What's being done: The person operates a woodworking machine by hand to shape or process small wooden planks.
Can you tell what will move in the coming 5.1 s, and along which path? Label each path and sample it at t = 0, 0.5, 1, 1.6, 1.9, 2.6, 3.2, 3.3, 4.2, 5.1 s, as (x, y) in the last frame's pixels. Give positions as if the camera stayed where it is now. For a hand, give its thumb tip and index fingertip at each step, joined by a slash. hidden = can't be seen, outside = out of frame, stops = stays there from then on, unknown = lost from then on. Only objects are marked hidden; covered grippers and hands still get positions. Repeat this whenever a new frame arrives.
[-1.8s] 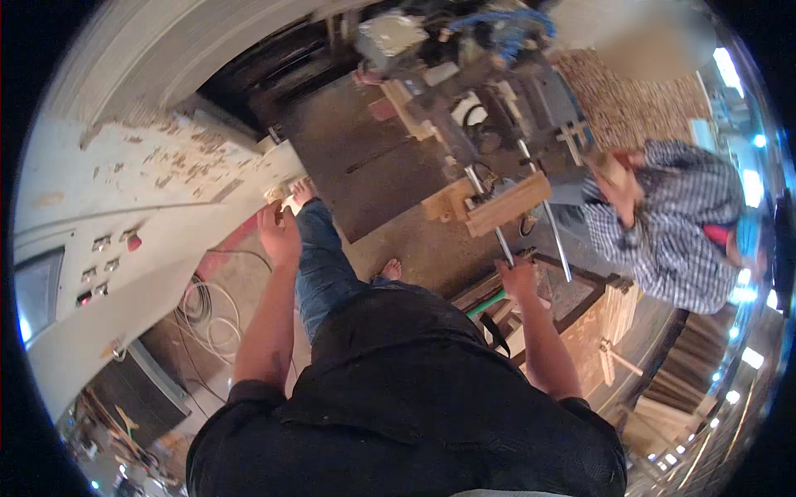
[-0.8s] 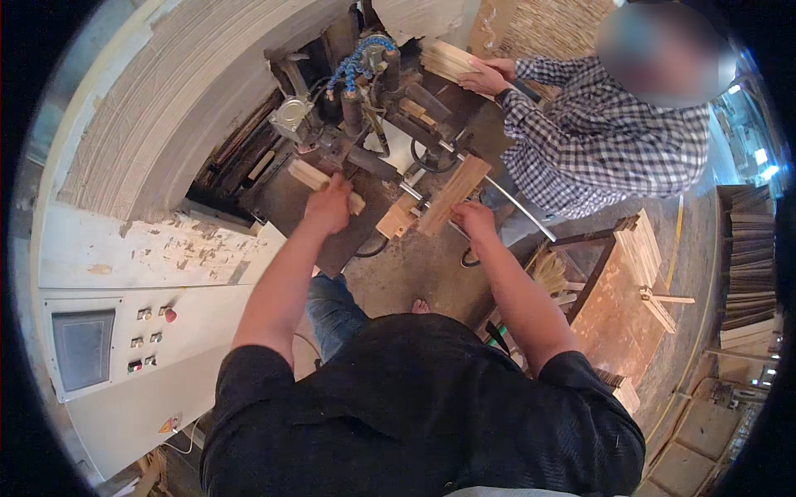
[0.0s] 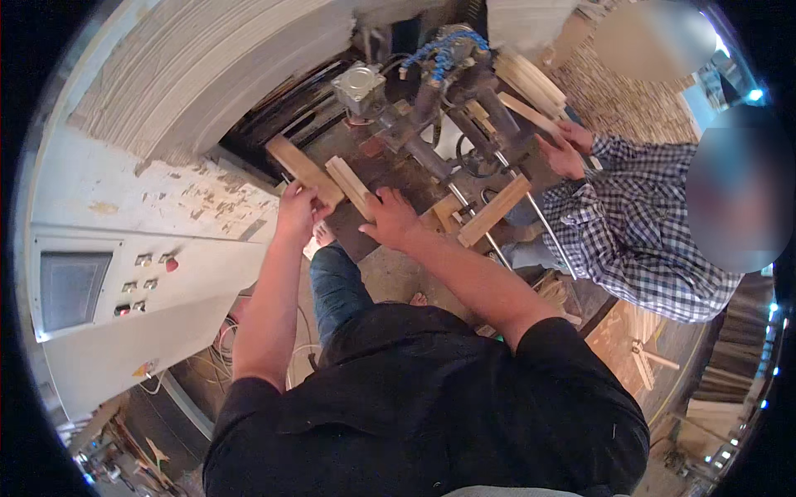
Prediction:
light wooden plank: (354, 190) (435, 283) (516, 299) (578, 479) (567, 462) (572, 460) (588, 440) (588, 440) hidden hidden
light wooden plank: (305, 171) (387, 144) (363, 151) hidden hidden hidden (376, 153) (377, 150) (393, 144) (390, 158)
left hand: (316, 189)/(315, 177) (391, 150)/(380, 138) (377, 145)/(374, 145) (384, 133)/(381, 143) (380, 130)/(378, 142) (370, 134)/(364, 139) (374, 152)/(376, 158) (375, 153)/(377, 158) (391, 153)/(390, 148) (389, 155)/(385, 149)
right hand: (369, 226)/(371, 196) (450, 313)/(448, 291) (488, 329)/(501, 300) (572, 464)/(566, 471) (555, 448)/(551, 457) (545, 434)/(555, 452) (527, 326)/(543, 321) (519, 301)/(537, 290) (486, 259)/(497, 260) (479, 266)/(492, 268)

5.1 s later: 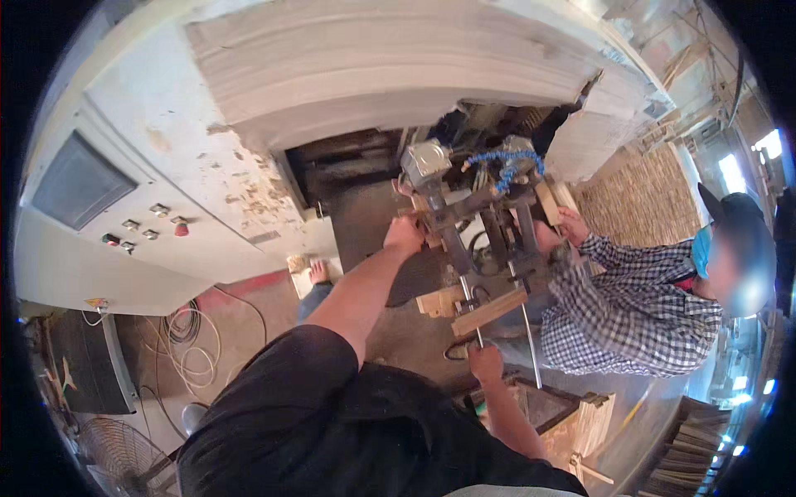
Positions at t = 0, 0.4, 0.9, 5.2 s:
left hand: (422, 224)/(419, 218) (377, 239)/(377, 227) outside unknown
right hand: (469, 348)/(479, 353) (475, 338)/(485, 343) (476, 331)/(488, 331) (487, 333)/(499, 333)

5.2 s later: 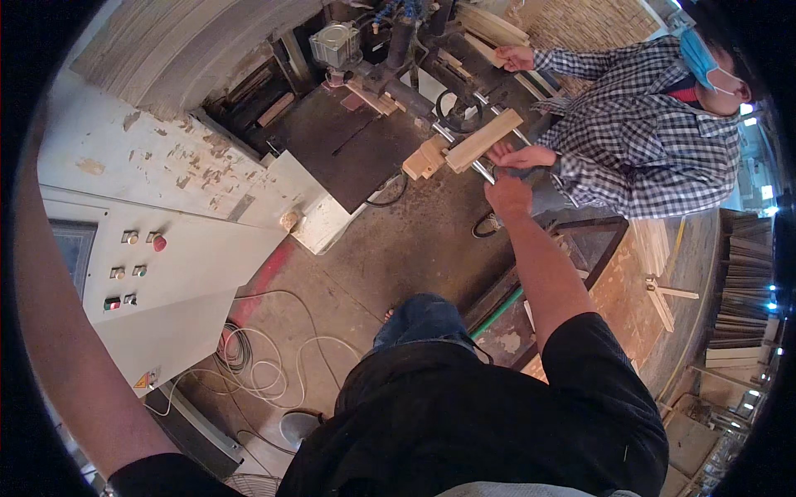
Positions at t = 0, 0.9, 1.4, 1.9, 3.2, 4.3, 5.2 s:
light wooden plank: (371, 97) (371, 97) (371, 98) (342, 135) (428, 225) (595, 415) (595, 403)
light wooden plank: (484, 139) (484, 139) (484, 141) (431, 121) (368, 106) (356, 97) (358, 103)
right hand: (488, 184)/(501, 181) (490, 185)/(499, 173) (481, 162)/(466, 140) (432, 164)/(416, 130) (440, 268)/(448, 249) (591, 406)/(588, 413) (583, 391)/(593, 403)

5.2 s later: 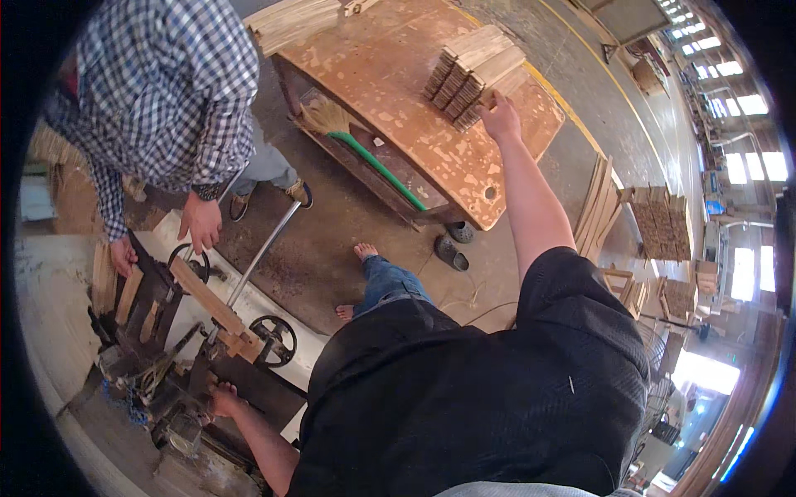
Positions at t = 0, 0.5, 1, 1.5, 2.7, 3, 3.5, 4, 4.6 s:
left hand: (205, 381)/(217, 381) (216, 380)/(226, 380) (213, 381)/(221, 382) (216, 379)/(221, 379) (223, 372)/(212, 376) (224, 369)/(208, 374) (224, 368)/(207, 371) (226, 363)/(208, 370) (217, 370)/(207, 370)
right hand: (479, 108)/(497, 90) (354, 180)/(355, 154) (289, 232)/(294, 216) (285, 232)/(286, 217) (275, 237)/(276, 220) (277, 236)/(278, 219) (277, 233)/(279, 212) (278, 229)/(282, 210) (279, 224)/(278, 211)

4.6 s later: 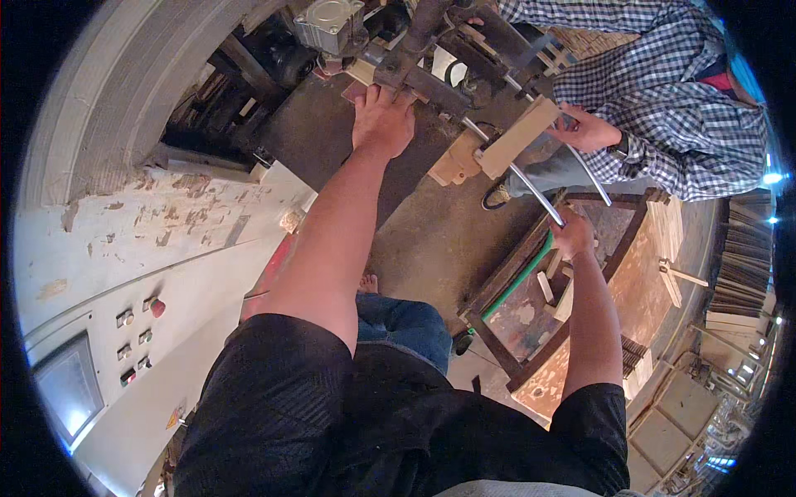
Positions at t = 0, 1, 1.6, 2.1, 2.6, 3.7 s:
left hand: (411, 110)/(406, 93) (407, 112)/(400, 90) (406, 111)/(398, 92) (409, 110)/(399, 91) (407, 111)/(398, 94) (391, 109)/(394, 85)

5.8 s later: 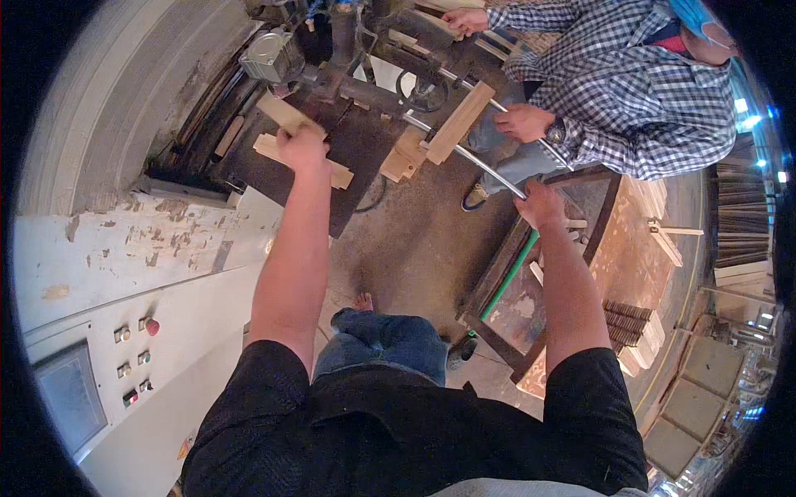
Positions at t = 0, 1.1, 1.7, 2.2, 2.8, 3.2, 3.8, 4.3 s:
light wooden plank: (302, 162) (302, 162) (302, 162) (301, 162) (353, 185) (481, 193) (614, 352) (617, 349)
light wooden plank: (291, 118) (324, 102) stops
left hand: (302, 120)/(290, 125) (335, 109)/(334, 111) (337, 110)/(335, 116) (307, 155)/(313, 134) (345, 217)/(347, 192) (485, 238)/(481, 206) (536, 310)/(552, 291) (378, 271)/(380, 258)
right hand: (516, 199)/(529, 192) (516, 197)/(529, 193) (517, 199)/(530, 191) (518, 198)/(528, 190) (512, 198)/(518, 192) (522, 215)/(529, 196) (622, 367)/(623, 365) (625, 357)/(620, 367)

